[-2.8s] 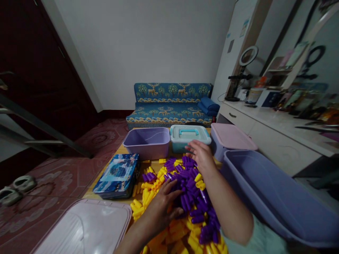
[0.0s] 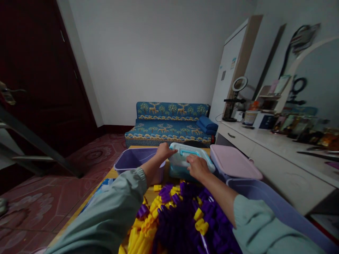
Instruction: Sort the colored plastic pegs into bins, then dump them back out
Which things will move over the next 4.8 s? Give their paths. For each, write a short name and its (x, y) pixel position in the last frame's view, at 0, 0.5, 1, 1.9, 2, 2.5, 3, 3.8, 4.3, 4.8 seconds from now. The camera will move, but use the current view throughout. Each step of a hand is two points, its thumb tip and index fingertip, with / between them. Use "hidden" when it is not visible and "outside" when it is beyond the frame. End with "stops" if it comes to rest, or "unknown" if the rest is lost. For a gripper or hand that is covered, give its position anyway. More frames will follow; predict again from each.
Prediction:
teal plastic bin: (189, 165) (190, 167) (190, 165) (192, 168) (192, 168) (187, 169) (184, 227) (184, 250) (175, 220) (156, 205)
translucent lid with teal handle: (191, 155) (192, 157) (193, 155) (192, 155) (192, 156) (189, 154) (181, 202) (177, 247) (221, 178) (285, 172)
pile of green pegs: hidden hidden hidden hidden hidden hidden hidden hidden (169, 219) (154, 204)
right hand: (189, 167)/(188, 164) (190, 168)/(188, 165) (190, 166)/(189, 162) (190, 159)/(187, 155) (189, 161)/(186, 156) (193, 162)/(186, 159) (201, 224)/(179, 228) outside (245, 240)/(253, 192) (320, 198)/(311, 177)

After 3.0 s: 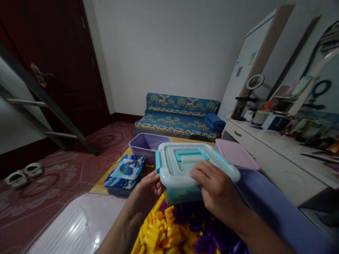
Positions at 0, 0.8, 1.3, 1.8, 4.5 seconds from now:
teal plastic bin: (193, 182) (193, 194) (185, 181) (172, 170) (152, 195)
translucent lid with teal handle: (195, 162) (191, 182) (225, 145) (270, 149) (107, 223)
pile of green pegs: hidden hidden (181, 180) (171, 169) (157, 193)
left hand: (163, 175)/(161, 173) (154, 181)/(164, 175) (151, 184)/(158, 176) (129, 173)/(135, 167) (124, 157)/(133, 160)
right hand: (205, 181)/(190, 181) (194, 212)/(187, 211) (235, 180)/(245, 158) (290, 165)/(287, 153) (170, 234)/(168, 236)

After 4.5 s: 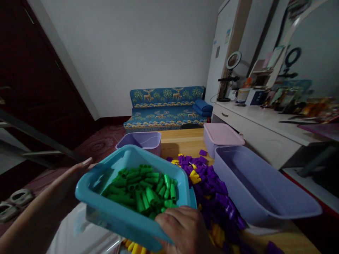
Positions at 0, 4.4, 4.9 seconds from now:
teal plastic bin: (137, 194) (177, 169) (184, 167)
pile of green pegs: (142, 190) (224, 154) (224, 154)
right hand: (158, 227)/(158, 228) (206, 184)/(200, 182) (210, 178)/(206, 176)

